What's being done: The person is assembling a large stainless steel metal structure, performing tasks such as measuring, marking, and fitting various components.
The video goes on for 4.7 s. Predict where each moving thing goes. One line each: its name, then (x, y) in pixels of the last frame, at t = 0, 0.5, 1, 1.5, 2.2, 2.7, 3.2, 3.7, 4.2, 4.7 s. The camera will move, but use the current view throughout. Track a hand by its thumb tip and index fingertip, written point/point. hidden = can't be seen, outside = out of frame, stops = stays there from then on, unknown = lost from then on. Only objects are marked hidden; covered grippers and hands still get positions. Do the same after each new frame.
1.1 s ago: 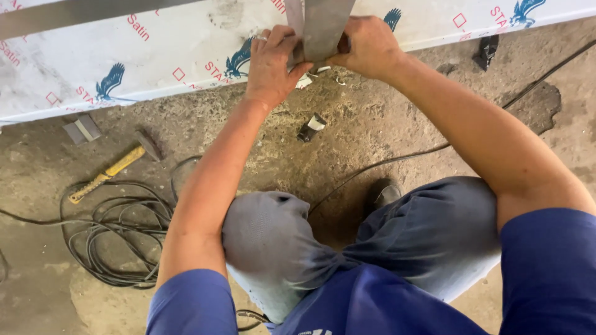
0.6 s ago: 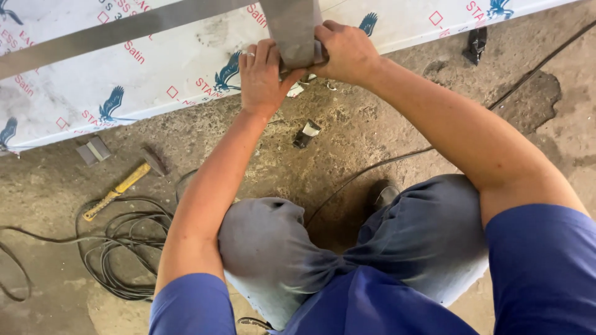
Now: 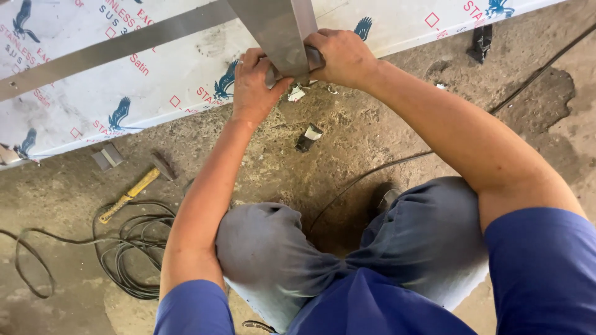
stainless steel channel bar: (273, 20) outside outside outside (290, 5) outside outside hidden hidden outside
left hand: (288, 82)/(276, 63) (288, 79)/(269, 71) (286, 74)/(264, 55) (283, 76)/(267, 55) (287, 72)/(269, 53) outside unknown
right hand: (307, 77)/(309, 43) (331, 45)/(318, 17) (314, 62)/(303, 27) (297, 75)/(303, 44) (302, 68)/(311, 32) (304, 57)/(319, 23) (270, 4)/outside unknown

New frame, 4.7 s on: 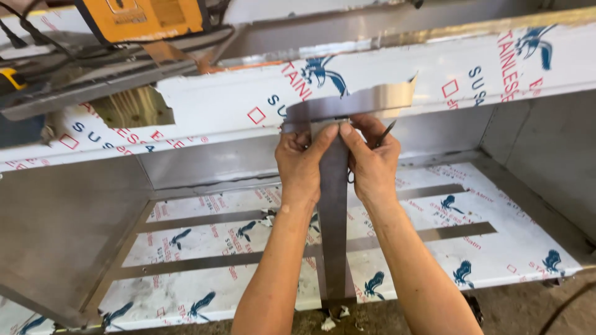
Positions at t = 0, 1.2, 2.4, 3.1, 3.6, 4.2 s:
stainless steel channel bar: (333, 214) (321, 188) (333, 134) hidden hidden hidden
thin metal scriber with ring end: (375, 145) (404, 116) hidden hidden hidden hidden
left hand: (333, 131)/(317, 124) (348, 104)/(342, 106) (399, 118)/(380, 107) unknown
right hand: (347, 127)/(348, 120) (389, 100)/(394, 95) (365, 81)/(388, 63) unknown

